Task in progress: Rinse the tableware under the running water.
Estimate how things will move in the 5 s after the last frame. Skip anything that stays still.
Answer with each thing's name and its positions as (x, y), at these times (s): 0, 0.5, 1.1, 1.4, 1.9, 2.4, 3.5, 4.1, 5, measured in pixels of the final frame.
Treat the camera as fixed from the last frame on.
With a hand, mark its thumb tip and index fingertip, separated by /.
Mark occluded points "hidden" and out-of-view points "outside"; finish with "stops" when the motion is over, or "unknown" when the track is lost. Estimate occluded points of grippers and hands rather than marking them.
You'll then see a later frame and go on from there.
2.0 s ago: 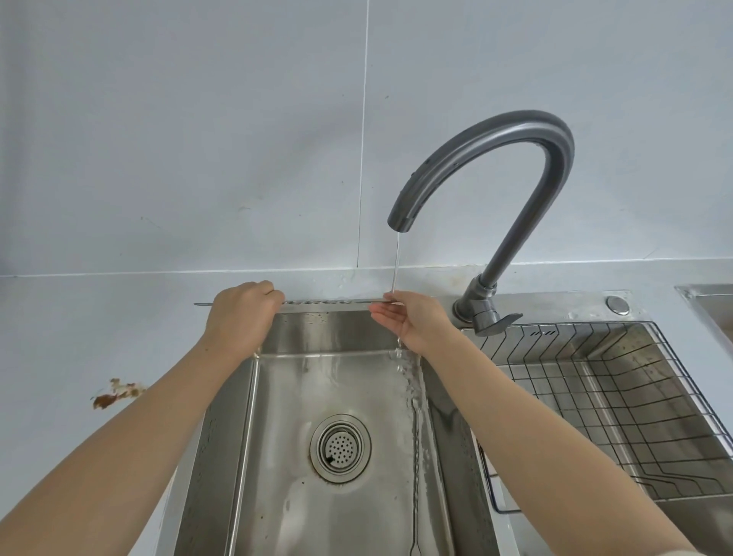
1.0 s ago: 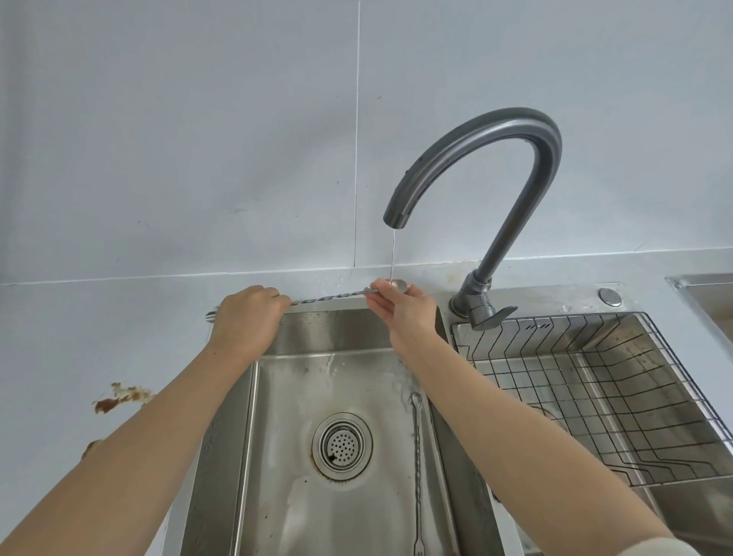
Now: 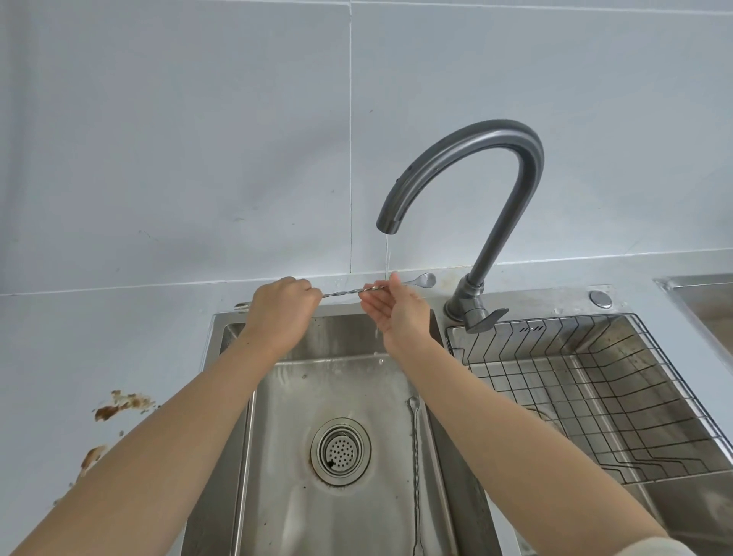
twisted metal bar spoon with fork end: (337, 293) (299, 299) (309, 291) (330, 282) (354, 282) (366, 284) (388, 275) (390, 263) (390, 267)
left hand: (267, 338)/(293, 324) (227, 345)/(250, 332) (246, 338)/(264, 327) (268, 326)/(283, 315) (296, 335)/(307, 322) (310, 338)/(319, 325) (378, 307)/(384, 303) (375, 295)/(384, 290) (370, 309)/(377, 313)
right hand: (387, 273)/(377, 286) (379, 275)/(358, 286) (396, 265)/(392, 271) (384, 269)/(392, 266) (371, 271)/(368, 272) (369, 276)/(375, 275) (387, 287)/(373, 276) (381, 283)/(382, 265) (382, 267)/(379, 266)

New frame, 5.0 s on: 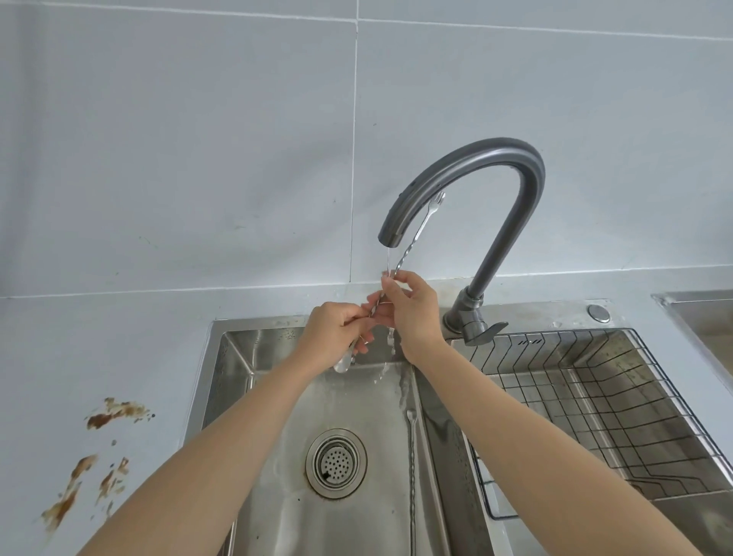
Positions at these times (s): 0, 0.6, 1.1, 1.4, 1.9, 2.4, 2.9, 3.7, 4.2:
twisted metal bar spoon with fork end: (391, 279) (376, 292) (361, 307) (360, 315) (348, 326) (334, 339) (328, 342) (329, 341) (332, 338)
left hand: (370, 320)/(377, 325) (364, 333)/(356, 337) (345, 349)/(339, 356) (337, 356)/(330, 365) (319, 367)/(309, 378) (303, 372)/(291, 387) (288, 384)/(278, 398) (289, 389)/(279, 403) (291, 381)/(284, 393)
right hand: (383, 278)/(380, 277) (379, 275)/(374, 270) (369, 279)/(369, 276) (378, 269)/(372, 283) (375, 277)/(367, 286) (378, 281)/(373, 285) (390, 268)/(373, 286) (379, 274)/(380, 276) (385, 275)/(381, 272)

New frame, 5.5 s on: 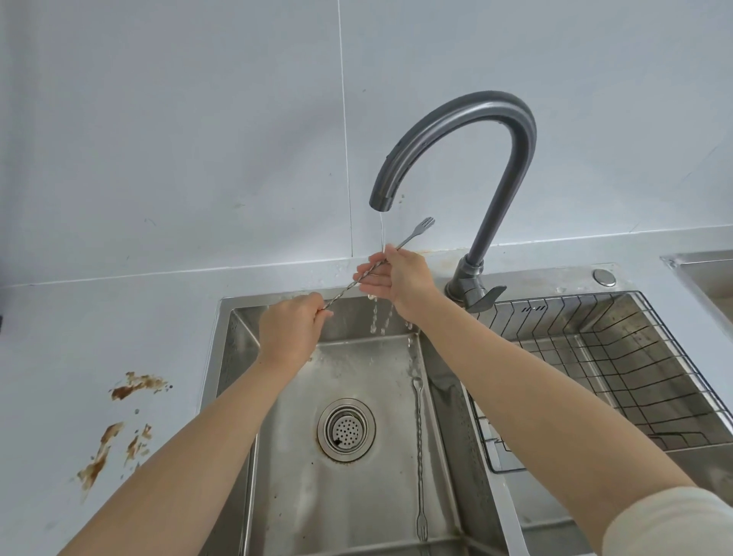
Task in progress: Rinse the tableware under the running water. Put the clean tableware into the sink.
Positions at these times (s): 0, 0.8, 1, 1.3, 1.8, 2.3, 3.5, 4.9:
twisted metal bar spoon with fork end: (356, 281) (367, 270) (369, 270) (384, 256) (395, 242) (384, 266) (351, 302) (393, 457)
left hand: (324, 325)/(314, 326) (336, 300)/(328, 300) (339, 302)/(330, 303) (355, 288)/(346, 289) (368, 272)/(363, 276) (359, 302)/(353, 303) (330, 340)/(320, 352) (388, 478)/(385, 482)
right hand: (387, 247)/(371, 260) (367, 257)/(371, 258) (363, 268)/(374, 259) (385, 239)/(379, 236) (386, 241)/(382, 242) (378, 247)/(373, 260) (383, 232)/(375, 235) (395, 449)/(399, 445)

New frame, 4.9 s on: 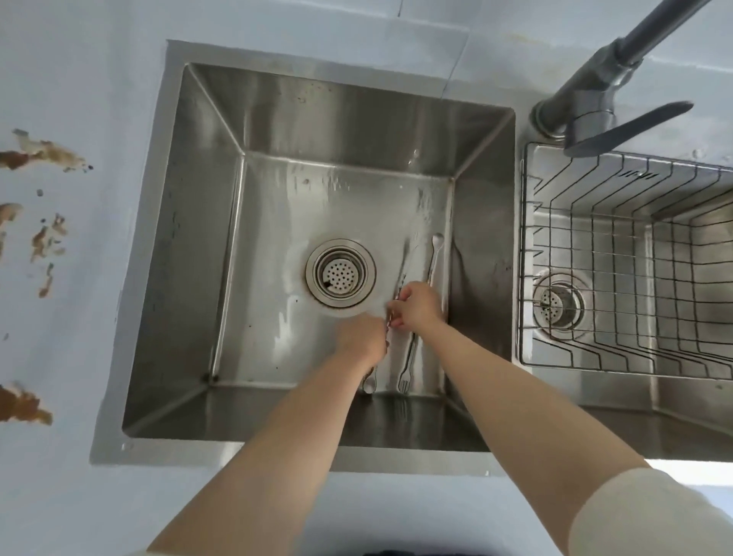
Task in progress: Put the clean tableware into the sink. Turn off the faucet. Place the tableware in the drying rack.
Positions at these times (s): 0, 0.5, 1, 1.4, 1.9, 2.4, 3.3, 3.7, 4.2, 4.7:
twisted metal bar spoon with fork end: (420, 313) (420, 313) (420, 313) (420, 313) (420, 313) (420, 313) (420, 313) (422, 312) (417, 301) (419, 247)
gray faucet lever handle: (628, 131) (628, 131) (628, 131) (656, 111) (615, 130) (620, 124) (633, 120) stops
left hand: (381, 332)/(375, 334) (383, 334)/(376, 340) (375, 271)/(368, 270) outside unknown
right hand: (394, 305)/(402, 303) (392, 301)/(396, 304) (413, 251)/(420, 239) (665, 96)/(694, 78) (654, 108)/(639, 114) (669, 82)/(652, 93) (434, 291)/(435, 292) (430, 301)/(426, 303) (419, 294)/(417, 302) (454, 230)/(448, 206)

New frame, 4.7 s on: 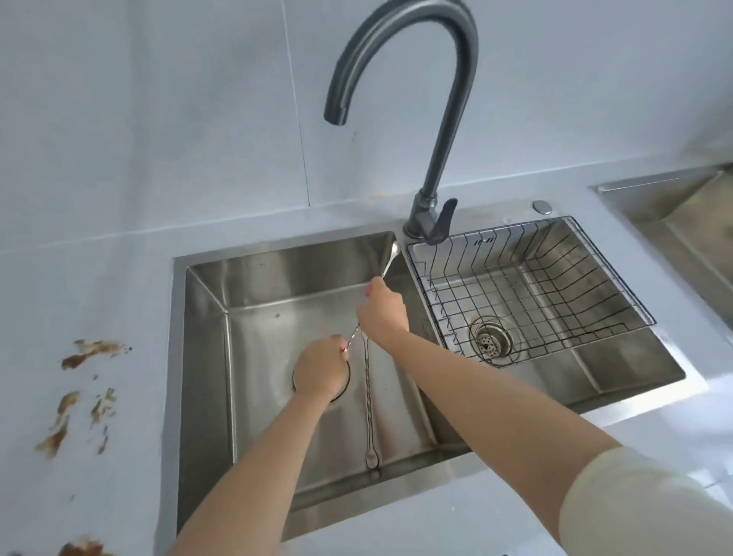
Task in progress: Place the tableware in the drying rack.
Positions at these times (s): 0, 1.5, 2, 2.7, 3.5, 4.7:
twisted metal bar spoon with fork end: (369, 392) (369, 392) (369, 392) (369, 392) (368, 390) (464, 265)
twisted metal bar spoon with fork end: (360, 326) (523, 331) stops
left hand: (334, 352)/(345, 365) (486, 335)/(487, 340) (488, 316)/(484, 321) (361, 386)/(359, 381) (360, 414)/(359, 409) (421, 271)/(429, 268)
right hand: (375, 307)/(368, 296) (559, 319)/(550, 319) (542, 294)/(529, 291) (389, 318)/(373, 320) (362, 362)/(355, 366) (510, 250)/(482, 245)

